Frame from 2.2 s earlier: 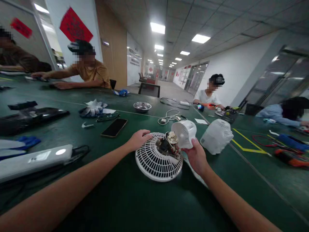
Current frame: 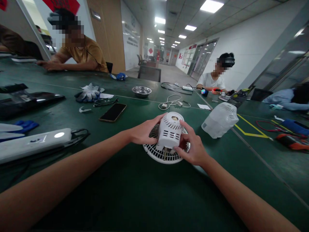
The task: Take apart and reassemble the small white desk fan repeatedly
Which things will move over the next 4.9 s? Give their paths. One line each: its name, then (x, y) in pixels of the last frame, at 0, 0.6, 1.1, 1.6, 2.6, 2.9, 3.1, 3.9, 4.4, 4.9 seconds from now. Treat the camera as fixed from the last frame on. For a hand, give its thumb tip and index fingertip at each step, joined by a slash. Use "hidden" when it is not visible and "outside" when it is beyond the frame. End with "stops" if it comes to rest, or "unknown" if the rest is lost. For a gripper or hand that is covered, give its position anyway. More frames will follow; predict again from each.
white fan grille with motor: (166, 144) (166, 145) (167, 145) (168, 146) (166, 136) (175, 127) (173, 128) (170, 128) stops
white vented motor cover: (170, 131) (172, 132) (172, 132) (172, 133) (185, 121) (185, 124) (184, 125) (199, 126) stops
stack of white motor covers: (220, 120) (220, 120) (220, 120) (220, 120) (220, 120) (220, 120) (220, 120) (220, 120) (219, 117) (220, 110)
left hand: (162, 143)/(170, 114) (165, 146)/(171, 117) (165, 147)/(172, 117) (165, 150)/(170, 118) (144, 111)/(151, 113) (157, 122)/(157, 120) (158, 124)/(156, 127) (155, 125)/(152, 129) stops
right hand: (175, 147)/(179, 120) (176, 149)/(177, 121) (176, 149)/(177, 121) (174, 152)/(177, 121) (180, 134)/(195, 113) unknown

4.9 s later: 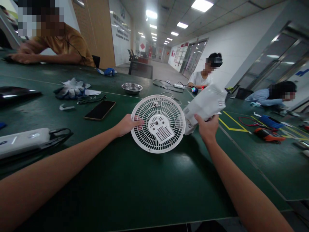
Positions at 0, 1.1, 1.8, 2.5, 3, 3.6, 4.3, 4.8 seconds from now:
white fan grille with motor: (158, 124) (159, 124) (159, 124) (159, 123) (163, 123) (149, 142) stops
white vented motor cover: (190, 124) (196, 122) hidden hidden hidden hidden hidden hidden
white vented motor cover: hidden (217, 106) (188, 110) (176, 116) stops
stack of white motor covers: (207, 106) (209, 112) (204, 114) stops
black smartphone: (100, 110) (100, 110) (100, 110) (100, 110) (100, 110) (105, 106) (116, 108) (117, 105)
left hand: (145, 121)/(142, 125) (145, 121)/(143, 124) (145, 121)/(142, 125) (145, 120)/(142, 125) (144, 118)/(143, 123) (114, 109)/(102, 100) (119, 113)/(112, 99) (121, 112)/(115, 98)
right hand: (195, 115)/(206, 113) (211, 112)/(222, 108) (186, 120)/(196, 112) (176, 125)/(180, 122) (174, 128)/(164, 124) (161, 139)/(170, 128) stops

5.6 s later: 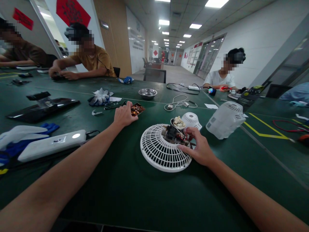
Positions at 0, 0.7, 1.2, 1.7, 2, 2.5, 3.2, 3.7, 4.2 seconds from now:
white vented motor cover: (191, 122) (191, 122) (191, 123) (177, 131) (180, 133) stops
black smartphone: (134, 111) (121, 116) stops
left hand: (137, 116)/(131, 106) (153, 116)/(151, 126) (157, 122)/(155, 130) (166, 122)/(170, 120) (173, 142)/(174, 128) (170, 143)/(175, 129) (171, 147)/(179, 125) (170, 147)/(177, 113) (170, 152)/(180, 116)
right hand: (178, 146)/(184, 132) (178, 144)/(184, 131) (193, 127)/(198, 119) (182, 143)/(188, 120) (183, 146)/(187, 121) (181, 145)/(186, 117) (177, 147)/(183, 117) (183, 148)/(187, 120) (183, 153)/(183, 124)

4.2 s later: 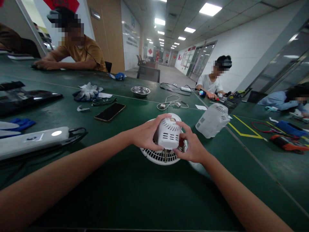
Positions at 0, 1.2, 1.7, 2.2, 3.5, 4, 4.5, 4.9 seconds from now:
white fan grille with motor: (163, 144) (163, 136) (174, 125) (168, 131) (164, 127) stops
white vented motor cover: (169, 132) (173, 125) (184, 127) (195, 125) (202, 124) hidden hidden hidden
white vented motor cover: hidden hidden hidden hidden (225, 106) (229, 110) (233, 109) (211, 109)
stack of white motor covers: (213, 121) (213, 121) (213, 121) (213, 121) (216, 114) (220, 118) (224, 117) (220, 123)
left hand: (161, 150)/(173, 114) (149, 116)/(150, 112) (153, 118)/(154, 114) (155, 122)/(152, 124) stops
right hand: (174, 151)/(175, 123) (184, 134)/(186, 115) (186, 128)/(178, 124) (188, 130)/(195, 118) (207, 121)/(222, 117) (220, 119)/(233, 115) (223, 119)/(241, 114) (204, 122)/(221, 115)

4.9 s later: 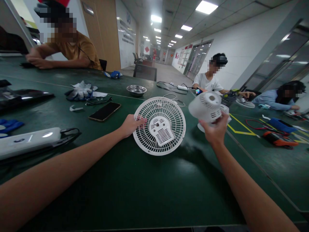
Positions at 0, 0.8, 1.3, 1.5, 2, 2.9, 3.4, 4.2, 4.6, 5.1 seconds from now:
white fan grille with motor: (159, 126) (160, 124) (162, 131) (156, 135) (155, 137) (151, 148) (151, 148) (157, 142) (158, 142) (160, 140)
white vented motor cover: (206, 107) (180, 118) (180, 118) (180, 118) (181, 121) (165, 128) (164, 130) (164, 130) (164, 132) (169, 126)
right hand: (199, 120)/(215, 112) (177, 128)/(167, 130) (178, 130)/(177, 124) (169, 137)/(172, 125) (180, 129)/(186, 115) (168, 141)/(174, 116) (167, 144)/(174, 115) (168, 146)/(170, 120) (168, 147)/(169, 122) (170, 139)/(178, 113)

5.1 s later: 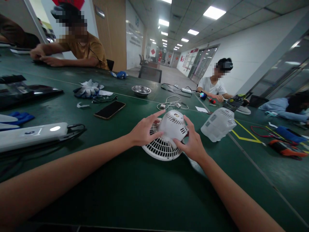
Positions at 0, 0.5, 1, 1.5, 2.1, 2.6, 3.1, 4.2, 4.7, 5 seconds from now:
white fan grille with motor: (163, 140) (169, 127) (167, 132) (160, 129) (158, 128) (159, 129) (158, 128) (160, 129) (161, 125) (164, 131)
white vented motor cover: (173, 127) (185, 117) (182, 125) (195, 127) (195, 127) (198, 128) hidden hidden hidden hidden
stack of white motor covers: (218, 124) (218, 124) (218, 124) (222, 122) (228, 115) (210, 117) hidden (217, 124) stops
right hand: (173, 140)/(182, 115) (185, 129)/(185, 119) (185, 128)/(186, 118) (202, 127)/(209, 118) (216, 121)/(235, 120) (205, 122)/(220, 118) unknown

